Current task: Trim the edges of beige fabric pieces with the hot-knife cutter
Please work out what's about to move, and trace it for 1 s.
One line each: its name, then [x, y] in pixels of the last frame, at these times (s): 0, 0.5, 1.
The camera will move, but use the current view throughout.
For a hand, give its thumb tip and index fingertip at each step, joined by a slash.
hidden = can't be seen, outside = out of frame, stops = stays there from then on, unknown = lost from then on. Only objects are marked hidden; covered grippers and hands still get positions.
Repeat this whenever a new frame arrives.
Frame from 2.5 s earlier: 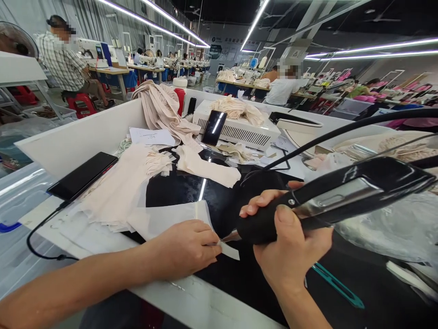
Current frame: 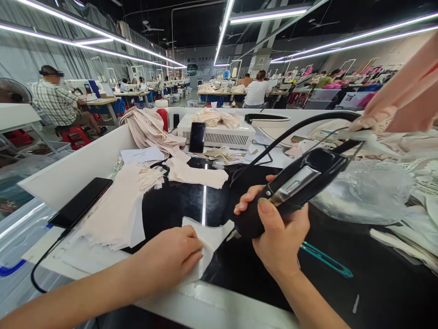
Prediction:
black hot-knife cutter: [291, 189] [286, 188] [282, 186]
sheer beige fabric piece: [204, 245] [193, 259] [189, 259]
left hand: [198, 253]/[192, 264] [215, 248]/[220, 231] [211, 248]/[218, 234]
right hand: [252, 191]/[264, 184] [247, 188]/[262, 185] [243, 188]/[253, 187]

